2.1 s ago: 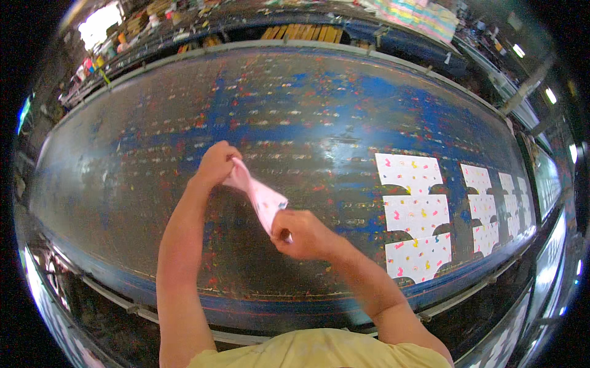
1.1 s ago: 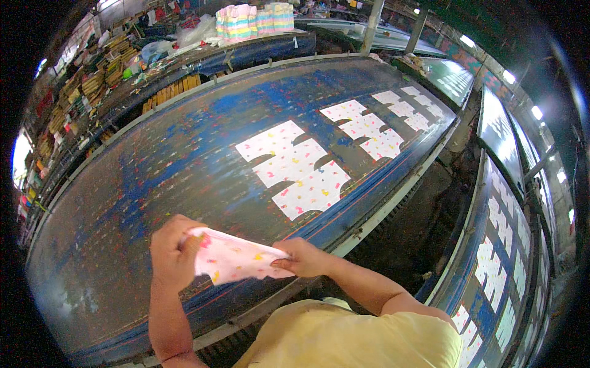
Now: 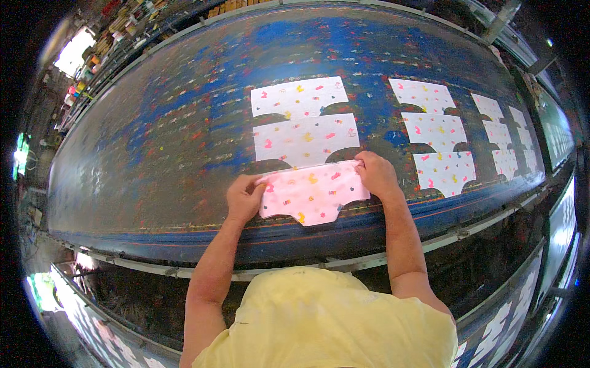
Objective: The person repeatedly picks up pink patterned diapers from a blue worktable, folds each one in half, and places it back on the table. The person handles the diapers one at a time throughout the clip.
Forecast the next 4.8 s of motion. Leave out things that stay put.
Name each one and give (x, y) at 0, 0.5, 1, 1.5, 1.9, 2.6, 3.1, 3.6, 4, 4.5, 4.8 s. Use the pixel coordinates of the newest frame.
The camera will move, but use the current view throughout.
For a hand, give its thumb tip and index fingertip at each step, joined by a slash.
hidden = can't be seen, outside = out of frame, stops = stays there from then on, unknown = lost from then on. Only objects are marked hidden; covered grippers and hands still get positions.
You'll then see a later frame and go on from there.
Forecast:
stack of pink patterned fabric pieces: (311, 193) (309, 191) (291, 219) (316, 173) (304, 145) (295, 148) (302, 110) (299, 106) (285, 107) (307, 142) (353, 232)
left hand: (264, 185)/(261, 176) (268, 180)/(266, 172) (266, 183)/(269, 174) (263, 158)/(265, 157) (253, 137)/(251, 135) (262, 139)/(263, 126) (258, 103)/(257, 98) (260, 99)/(256, 94) (258, 98)/(260, 93) (276, 111)/(280, 103) (388, 206)/(391, 201)
right hand: (357, 167)/(359, 163) (351, 177)/(356, 173) (311, 263)/(306, 250) (371, 159)/(366, 151) (344, 122)/(342, 117) (336, 148)/(341, 141) (342, 88)/(338, 82) (338, 85)/(342, 82) (311, 109)/(315, 104) (358, 181)/(351, 165) (372, 212)/(373, 196)

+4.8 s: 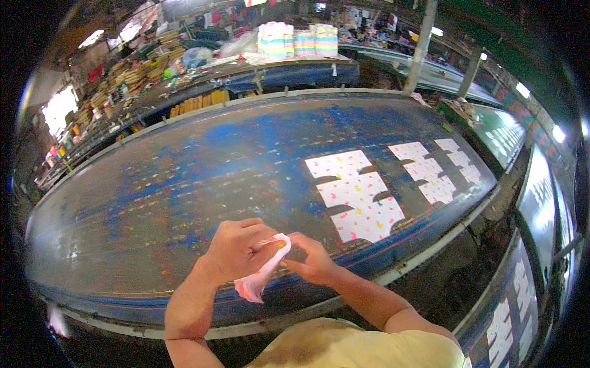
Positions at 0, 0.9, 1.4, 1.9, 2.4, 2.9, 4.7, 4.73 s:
stack of pink patterned fabric pieces: (262, 272) (373, 238) (366, 227) (362, 227) (378, 232) (358, 203) (335, 175) (336, 175)
left hand: (273, 244)/(272, 239) (341, 238)/(334, 228) (333, 226)/(326, 216) (334, 224)/(332, 217) (337, 223)/(338, 218) (320, 199)/(319, 193) (303, 169)/(299, 165) (304, 170)/(299, 165)
right hand: (283, 261)/(281, 248) (401, 217)/(397, 213) (388, 204)/(387, 201) (388, 226)/(391, 220) (412, 231)/(407, 225) (383, 185)/(378, 182) (355, 158)/(354, 156) (354, 158)/(354, 157)

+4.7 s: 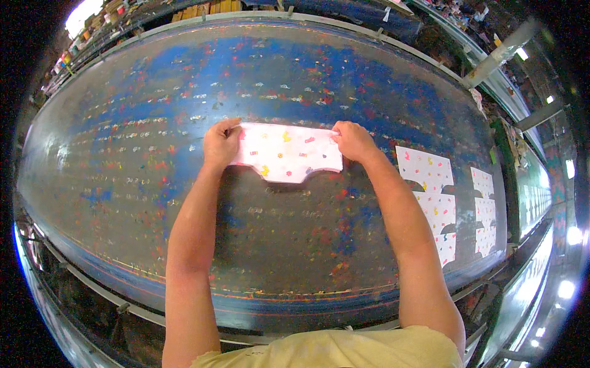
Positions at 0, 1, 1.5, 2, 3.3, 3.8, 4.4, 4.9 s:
stack of pink patterned fabric pieces: (288, 153) (284, 210) (307, 332) (368, 300) (420, 253) (420, 273) (437, 269) (426, 228)
left hand: (240, 130)/(237, 120) (250, 181)/(254, 173) (331, 332)/(316, 331) (344, 288)/(351, 252) (396, 240)/(399, 229) (392, 239)/(399, 233) (431, 233)/(432, 230) (397, 214)/(392, 213)
right hand: (332, 137)/(335, 133) (335, 251)/(335, 230) (327, 325)/(331, 308) (406, 291)/(406, 284) (446, 243)/(450, 240) (446, 296)/(452, 293) (454, 282)/(451, 281) (451, 215)/(449, 208)

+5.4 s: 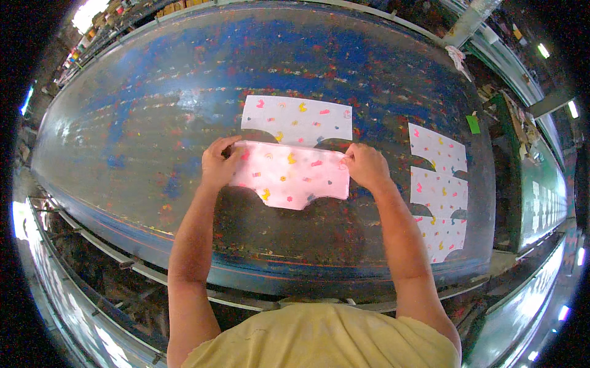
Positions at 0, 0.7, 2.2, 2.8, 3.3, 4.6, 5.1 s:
stack of pink patterned fabric pieces: (291, 175) (282, 189) (293, 154) (286, 310) (336, 294) (428, 240) (433, 252)
left hand: (241, 149)/(240, 140) (239, 153)/(241, 147) (240, 96)/(245, 87) (323, 314)/(311, 307) (295, 260)/(304, 225) (399, 224)/(397, 213) (398, 221)/(404, 211)
right hand: (346, 160)/(349, 156) (329, 198)/(328, 186) (325, 189)/(329, 180) (308, 296)/(325, 267) (381, 300)/(380, 287) (459, 225)/(459, 221) (461, 269)/(467, 262)

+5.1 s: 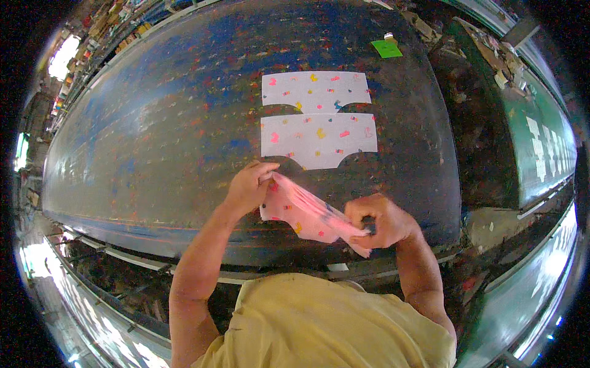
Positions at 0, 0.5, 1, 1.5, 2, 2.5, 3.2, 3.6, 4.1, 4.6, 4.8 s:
stack of pink patterned fabric pieces: (310, 213) (323, 156) (320, 142) (318, 151) (316, 96) (306, 96) (290, 225) (293, 226) (284, 220) stops
left hand: (269, 181)/(274, 168) (271, 145)/(263, 141) (270, 126)/(265, 118) (263, 134)/(265, 125) (274, 86)/(269, 82) (276, 83)/(280, 77) (236, 203)/(237, 197) (283, 225)/(291, 208) (282, 219)/(286, 196) (398, 211)/(409, 187) (412, 198)/(416, 175)
right hand: (354, 237)/(364, 226) (377, 133)/(372, 125) (368, 120)/(374, 119) (361, 146)/(360, 135) (359, 78)/(361, 76) (333, 105)/(335, 96) (350, 208)/(352, 195) (366, 225)/(372, 205) (475, 245)/(473, 247) unknown

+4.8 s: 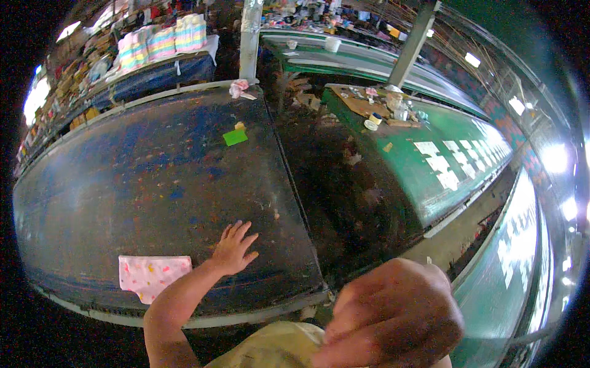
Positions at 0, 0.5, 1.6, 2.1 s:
left hand: (255, 253)/(254, 233) (239, 221)/(227, 209) (267, 116)/(267, 107) (312, 64)/(310, 62)
right hand: outside (405, 236)/(398, 238) (339, 114)/(335, 112) (324, 74)/(323, 73)

